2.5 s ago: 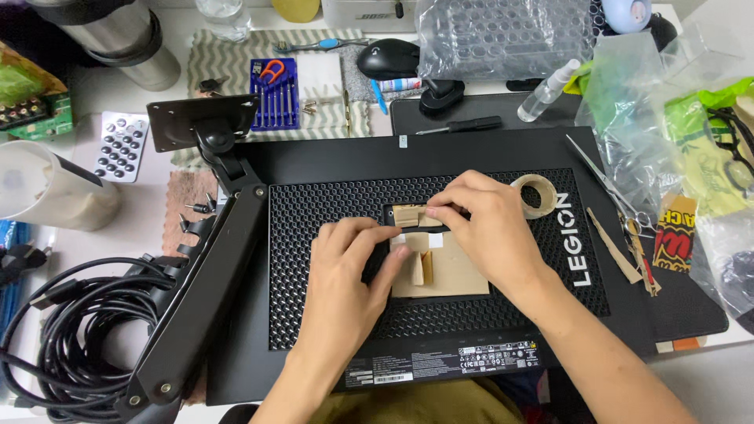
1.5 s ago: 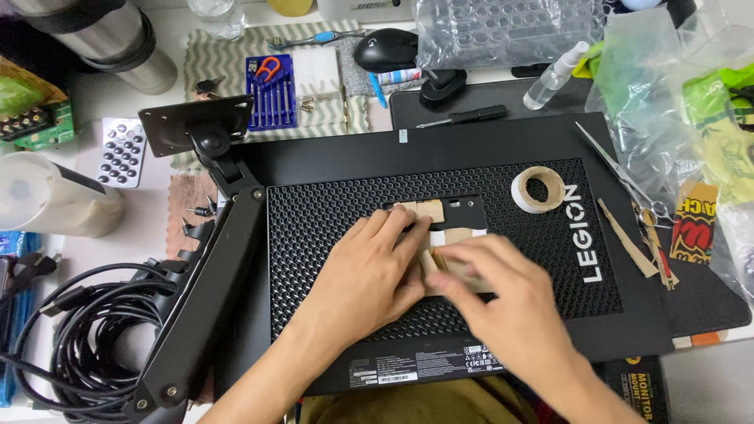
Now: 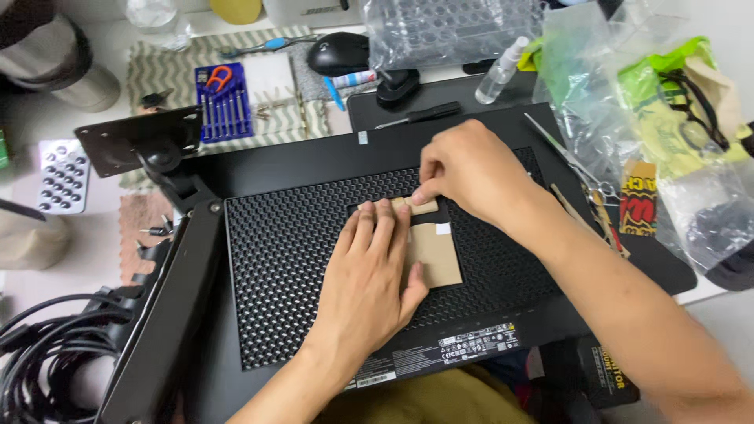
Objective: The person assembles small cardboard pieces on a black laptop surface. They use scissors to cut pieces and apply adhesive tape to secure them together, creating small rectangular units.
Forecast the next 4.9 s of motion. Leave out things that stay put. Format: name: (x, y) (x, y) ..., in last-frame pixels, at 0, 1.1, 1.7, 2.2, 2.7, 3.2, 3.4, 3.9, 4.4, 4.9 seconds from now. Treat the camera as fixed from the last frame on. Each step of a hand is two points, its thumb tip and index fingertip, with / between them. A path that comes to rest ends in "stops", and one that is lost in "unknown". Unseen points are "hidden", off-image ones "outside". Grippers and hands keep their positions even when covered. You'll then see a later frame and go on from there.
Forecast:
small folded cardboard piece: (422, 205) (423, 200) (424, 193) (420, 204) (420, 203) (420, 199) (426, 187) (467, 199) (436, 202) (415, 195)
left hand: (422, 266)/(403, 201) (423, 270)/(401, 206) (431, 279)/(400, 208) (437, 275)/(395, 207) (435, 288)/(396, 213) (434, 285)/(397, 204) (432, 286)/(394, 203) (429, 290)/(398, 205) (424, 280)/(395, 207) (424, 282)/(397, 208)
right hand: (415, 200)/(429, 189) (421, 214)/(424, 199) (426, 203)/(423, 185) (421, 206)/(421, 190) (420, 204)/(426, 205) (420, 207)/(423, 189) (431, 188)/(434, 188) (480, 198)/(472, 169) (442, 207)/(436, 186) (422, 194)/(413, 182)

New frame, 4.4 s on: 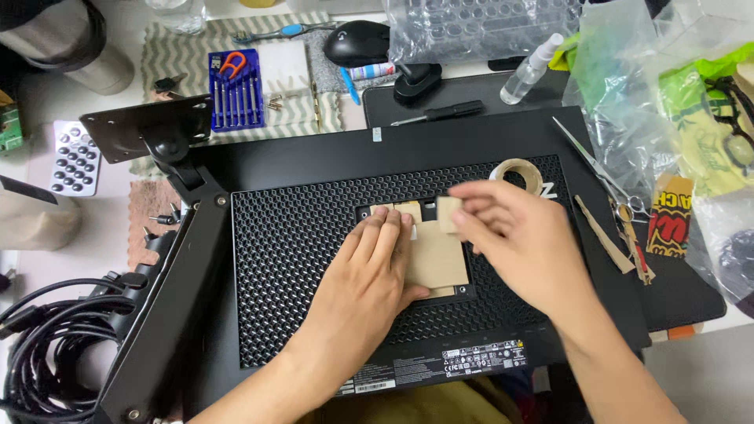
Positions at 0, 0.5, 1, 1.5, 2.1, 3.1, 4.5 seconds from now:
silver scissors: (602, 173) (602, 173) (602, 173) (602, 173) (602, 173) (627, 175) (694, 295)
small folded cardboard piece: (449, 213) (428, 203) (428, 204) (459, 191) (564, 310) (620, 280) (701, 255)
left hand: (431, 293)/(406, 215) (430, 294)/(407, 215) (431, 292)/(409, 210) (433, 297)/(412, 216) (566, 322)/(571, 308) (622, 283)/(625, 279) (708, 254)/(710, 260)
right hand: (455, 220)/(451, 196) (435, 203)/(426, 188) (426, 198)/(415, 192) (472, 185)/(463, 163) (590, 320)/(580, 304) (674, 222)/(646, 199) (683, 350)/(641, 318)

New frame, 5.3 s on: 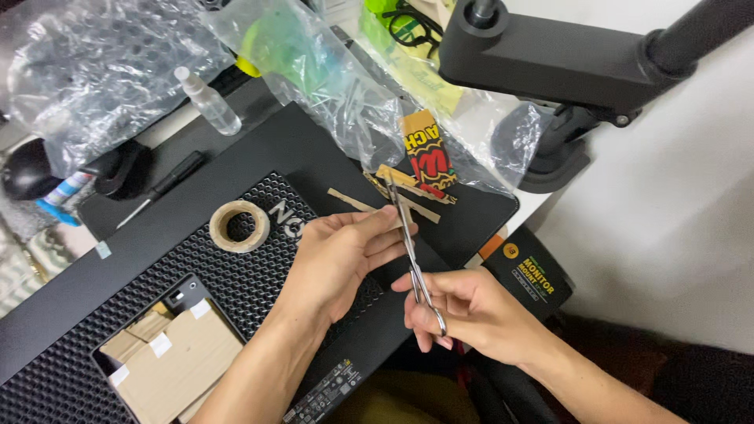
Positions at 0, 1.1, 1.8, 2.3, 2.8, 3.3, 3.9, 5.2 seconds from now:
silver scissors: (411, 259) (439, 204) (319, 213) (337, 234) stops
small folded cardboard piece: (395, 212) (335, 257) (259, 335) (252, 346) (217, 346) (164, 388) outside (111, 394)
folded cardboard piece with yellow print: (148, 326) (148, 326) (148, 326) (148, 326) (148, 326) (148, 326) (148, 326) (127, 367)
long thin cardboard strip: (352, 201) (352, 201) (352, 201) (383, 189) (402, 197) stops
left hand: (397, 210)/(403, 214) (333, 255)/(346, 262) (259, 343)/(265, 325) (249, 348)/(254, 332) (217, 360)/(214, 345) (161, 399)/(174, 371) outside (39, 423)/(48, 415)
right hand: (411, 314)/(390, 299) (464, 235)/(458, 245) (360, 237)/(338, 227) (404, 212)/(406, 212) (448, 147)/(452, 133) (422, 174)/(424, 157) outside (117, 374)/(120, 366)

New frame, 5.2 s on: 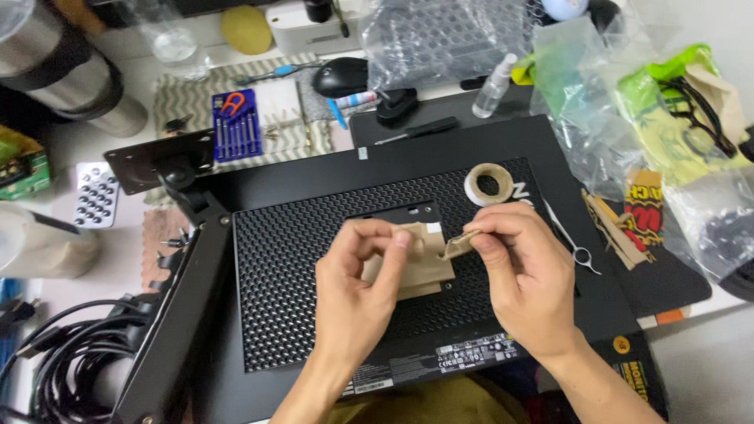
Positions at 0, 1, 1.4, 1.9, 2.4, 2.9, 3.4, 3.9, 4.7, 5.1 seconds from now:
small folded cardboard piece: (461, 244) (494, 252) (465, 264) (471, 255) (496, 252) (493, 269) (495, 256) (487, 276) (473, 288) (475, 274)
folded cardboard piece with yellow print: (412, 239) (439, 266) (435, 265) (445, 268) (448, 268) (446, 265) (454, 263) (452, 279) (447, 281) (447, 272)
small folded cardboard piece: hidden (411, 257) (405, 257) (415, 260) (416, 258) (418, 257) (425, 268) (421, 267) (414, 275) (414, 272)
left hand: (405, 237)/(400, 236) (435, 272)/(415, 226) (429, 270)/(418, 244) (438, 272)/(429, 245) (442, 271)/(433, 247) (441, 268)/(433, 240) (444, 273)/(438, 248) (428, 287)/(451, 286) (436, 291)/(435, 268) (434, 277)/(427, 261)
right hand: (483, 232)/(473, 230) (509, 249)/(502, 254) (459, 281)/(471, 252) (466, 274)/(476, 240) (490, 263)/(485, 249) (498, 270)/(478, 247) (493, 265)/(493, 256) (496, 272)/(490, 274) (470, 290)/(469, 275) (468, 280)/(471, 257)

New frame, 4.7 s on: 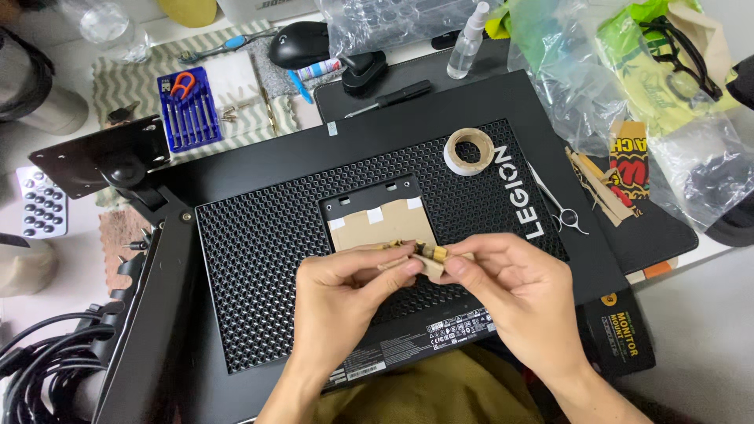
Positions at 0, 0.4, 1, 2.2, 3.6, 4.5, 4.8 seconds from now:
small folded cardboard piece: (455, 265) (457, 250) (456, 250) (456, 249) (506, 239) stops
folded cardboard piece with yellow print: (429, 259) (428, 248) (425, 249) (427, 254) (478, 236) stops
small folded cardboard piece: (394, 256) (393, 252) (386, 249) (395, 260) (452, 234) (444, 233) (445, 239)
left hand: (416, 272)/(413, 248) (413, 258)/(404, 240) (410, 257)/(375, 192) (421, 273)/(427, 249) (472, 242)/(470, 235) (466, 241)/(455, 230) (467, 245)/(463, 242)
right hand: (452, 267)/(450, 252) (449, 256)/(451, 232) (437, 259)/(444, 231) (448, 260)/(445, 226) (502, 248)/(505, 227) (499, 243)/(497, 214) (493, 246)/(502, 222)

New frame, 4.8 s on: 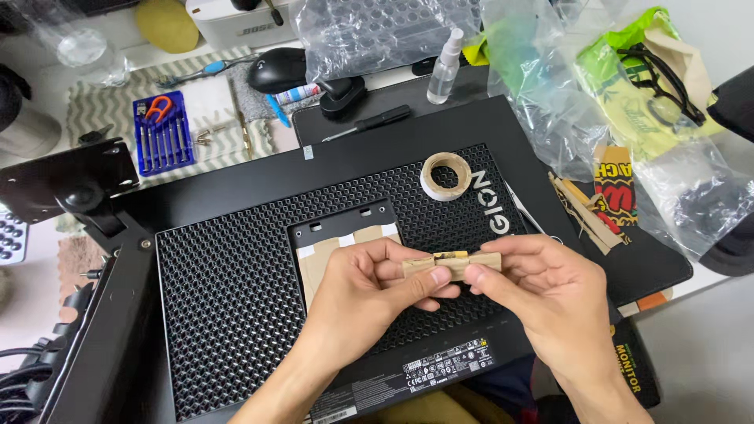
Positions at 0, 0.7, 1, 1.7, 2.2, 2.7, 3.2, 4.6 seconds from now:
small folded cardboard piece: (485, 264) (521, 249) (521, 255) (507, 289) (489, 298) (456, 304) (409, 254) (400, 262)
folded cardboard piece with yellow print: (451, 265) (489, 251) (506, 259) (507, 289) (489, 298) (460, 306) (463, 263) hidden
small folded cardboard piece: (418, 269) (452, 269) (454, 257) stops
left hand: (441, 276)/(438, 272) (477, 289)/(471, 251) (524, 292)/(512, 253) (505, 317)/(515, 296) (472, 296)/(487, 292) (442, 311)/(446, 304) (404, 260)/(406, 245) (418, 279)/(416, 261)
right hand: (472, 276)/(482, 250) (512, 259)/(519, 235) (519, 265)/(521, 244) (514, 286)/(501, 264) (498, 298)/(487, 287) (472, 308)/(469, 295) (463, 271)/(459, 270) (488, 245)/(468, 240)

